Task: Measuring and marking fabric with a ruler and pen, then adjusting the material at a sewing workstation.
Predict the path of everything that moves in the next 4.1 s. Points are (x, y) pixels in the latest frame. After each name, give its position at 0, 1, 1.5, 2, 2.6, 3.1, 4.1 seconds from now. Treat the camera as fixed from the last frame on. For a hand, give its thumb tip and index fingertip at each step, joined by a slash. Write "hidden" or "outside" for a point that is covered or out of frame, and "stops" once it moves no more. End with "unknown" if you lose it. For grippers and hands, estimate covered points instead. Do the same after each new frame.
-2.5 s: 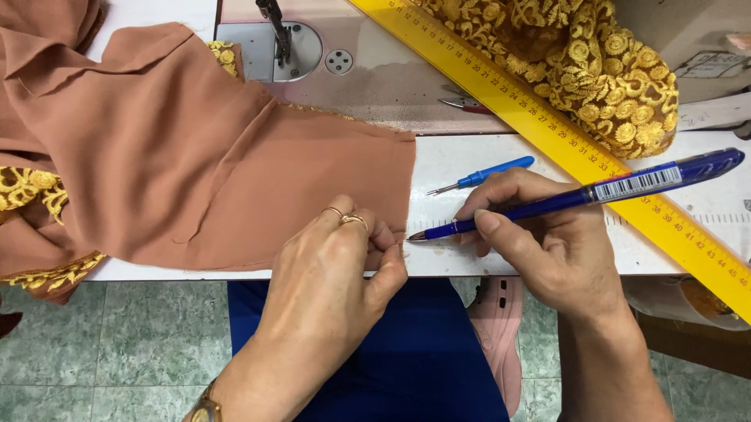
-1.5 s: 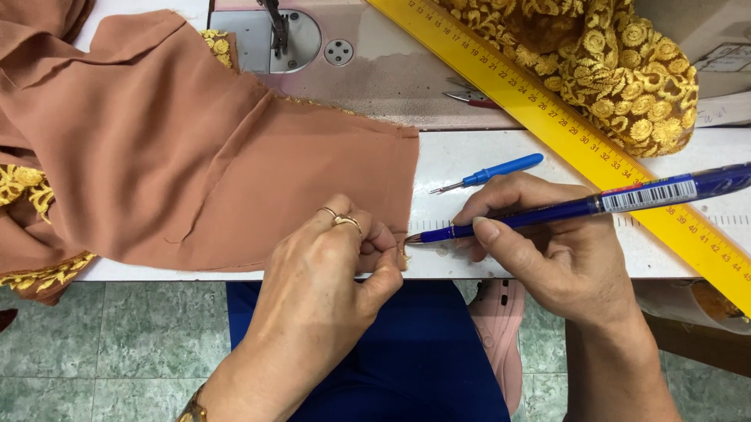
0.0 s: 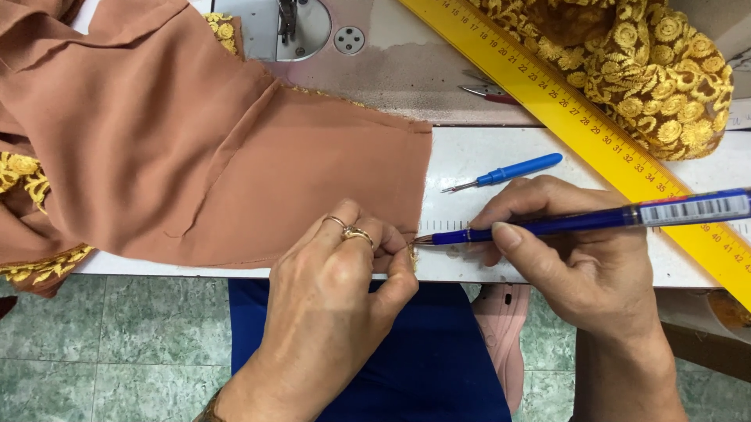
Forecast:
blue ballpoint pen: (604, 219) (596, 222) (592, 225) (590, 227) (594, 226) (598, 225) (590, 231)
left hand: (397, 250)/(388, 256) (385, 243)/(388, 259) stops
right hand: (496, 225)/(482, 223) (489, 228)/(480, 227) (483, 232)/(474, 231) (481, 233)/(474, 228) (488, 228)/(480, 230) (491, 228)/(485, 230) (480, 236)/(474, 235)

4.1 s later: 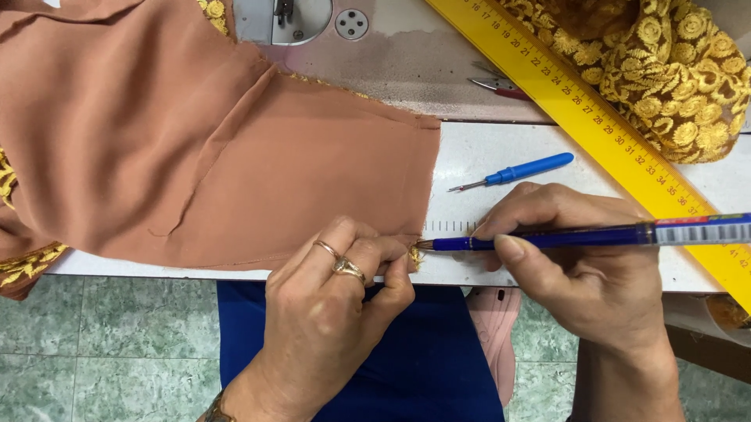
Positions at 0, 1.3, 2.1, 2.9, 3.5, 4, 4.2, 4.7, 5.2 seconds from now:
brown garment with gold embroidery: (149, 115) (134, 115) (85, 132) (76, 134) (36, 134) (44, 129) (45, 127) (90, 125) (69, 111)
blue ballpoint pen: (616, 236) (620, 239) (562, 310) (380, 81) stops
blue seam ripper: (513, 172) (513, 172) (513, 172) (516, 156) (477, 185) (400, 283) (416, 276) (464, 159) (338, 233)
left hand: (392, 241)/(398, 252) (389, 240)/(390, 256) (418, 291)/(425, 267) (235, 353)/(241, 326) (148, 286)/(147, 251) (154, 267)/(150, 244) (158, 257)/(157, 242) (252, 248)/(253, 195) (255, 194)/(275, 183)
right hand: (495, 238)/(485, 235) (497, 237)/(490, 229) (493, 221)/(461, 198) (547, 176)/(506, 140) (490, 210)/(453, 169) (385, 281)/(361, 251) (396, 271)/(376, 253) (436, 159)/(422, 152) (277, 207)/(257, 174)

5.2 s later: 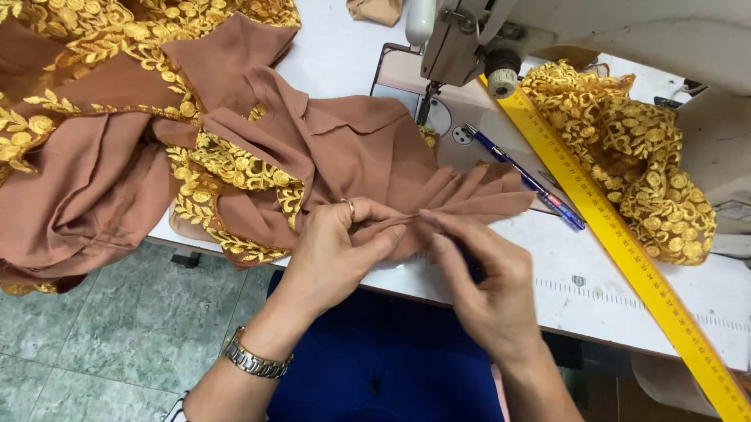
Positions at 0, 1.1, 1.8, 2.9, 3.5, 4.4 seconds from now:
blue seam ripper: (467, 260) (441, 262) stops
right hand: (433, 237)/(422, 216) (414, 244)/(402, 221) stops

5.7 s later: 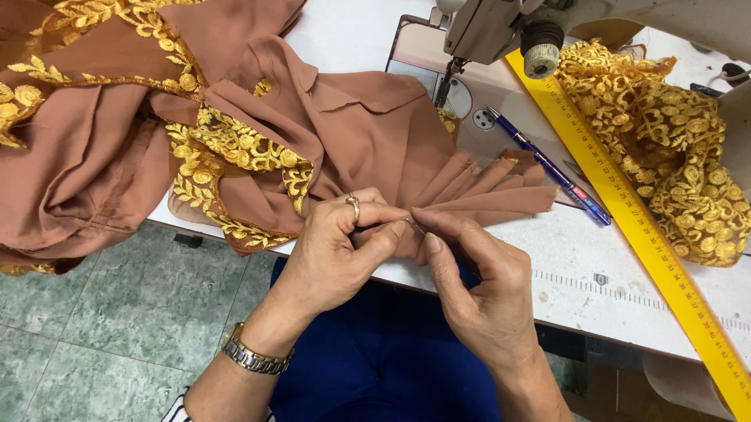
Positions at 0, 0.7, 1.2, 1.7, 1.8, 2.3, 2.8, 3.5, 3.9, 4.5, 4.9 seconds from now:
brown garment with gold embroidery: (326, 137) (327, 136) (326, 136) (328, 138) (327, 137) (323, 136) (320, 140) (319, 139) (327, 144) (337, 148) (337, 148)
blue seam ripper: (455, 258) (458, 263) (455, 263) (467, 248) (469, 245) (481, 230) (494, 224) (603, 225) (511, 246) (508, 266) (480, 259)
left hand: (400, 224)/(421, 222) (404, 222)/(420, 225) (406, 223)/(417, 238) (406, 226)/(417, 232) (408, 226)/(418, 230) (407, 224)/(420, 226) (403, 223)/(413, 233) (394, 217)/(401, 233) (433, 263)/(417, 249) (423, 243)/(413, 254) (427, 248)/(417, 260)
right hand: (431, 238)/(418, 211) (427, 236)/(419, 214) (423, 237)/(416, 214) (429, 229)/(418, 212) (435, 224)/(422, 206) (441, 227)/(439, 195) (433, 220)/(453, 229) (565, 217)/(579, 222) (474, 243)/(496, 261) (460, 263)/(478, 271) (435, 263)/(454, 267)

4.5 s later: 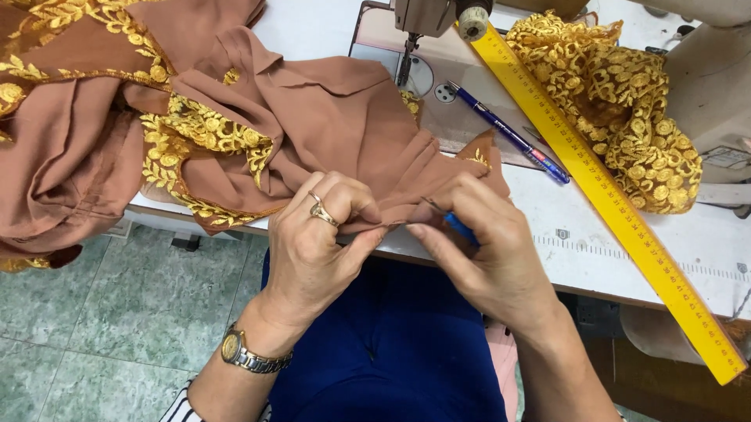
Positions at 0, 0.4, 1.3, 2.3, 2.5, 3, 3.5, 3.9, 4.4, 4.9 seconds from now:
brown garment with gold embroidery: (287, 123) (288, 123) (305, 122) (310, 121) (313, 122) (300, 128) stops
blue seam ripper: (455, 223) (431, 219) (485, 218) (571, 225) (462, 262) (552, 199) (473, 213) (465, 207) (466, 212) (542, 187)
left hand: (379, 209)/(366, 217) (383, 213)/(371, 222) (397, 228)/(417, 209) (396, 195)/(378, 201) (402, 190)/(401, 196) (424, 201)/(388, 233) (416, 195)/(384, 241) (416, 198)/(380, 241) (416, 198)/(381, 239) (416, 198)/(375, 236)
right hand: (412, 223)/(429, 230) (389, 226)/(407, 228) (445, 231)/(441, 219) (528, 206)/(539, 218) (403, 275)/(457, 228) (507, 200)/(510, 209) (438, 210)/(446, 208) (442, 202)/(445, 203) (424, 211)/(438, 207) (503, 183)/(511, 189)

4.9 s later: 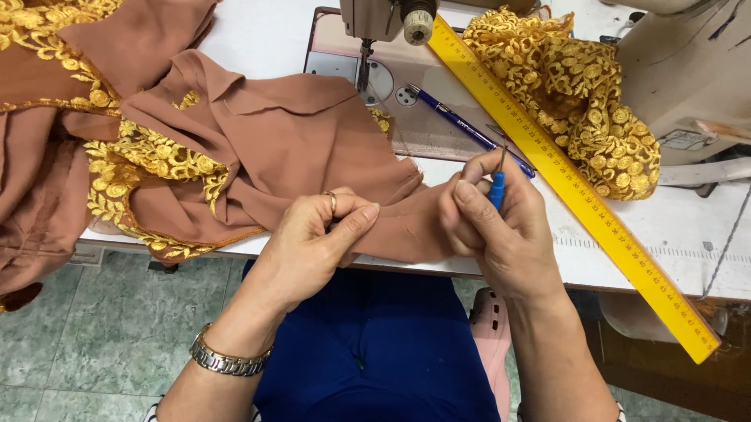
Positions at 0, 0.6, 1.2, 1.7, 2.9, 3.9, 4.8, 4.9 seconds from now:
brown garment with gold embroidery: (242, 143) (242, 144) (220, 141) (224, 142) (229, 133) (224, 132) stops
blue seam ripper: (498, 188) (471, 216) (538, 182) (435, 218) (444, 212) (415, 220) (453, 204) (478, 201)
left hand: (377, 207)/(337, 250) (388, 221)/(393, 231) (314, 207)/(319, 223) (360, 241)/(385, 221) (379, 211)/(371, 230) (382, 212)/(371, 233) (371, 212)/(366, 237) (371, 211)/(366, 238)
right hand: (459, 186)/(468, 191) (417, 227)/(443, 235) (513, 184)/(518, 182) (423, 240)/(376, 214) (405, 218)/(416, 217) (392, 222)/(402, 222) (425, 201)/(431, 205) (442, 194)/(450, 203)

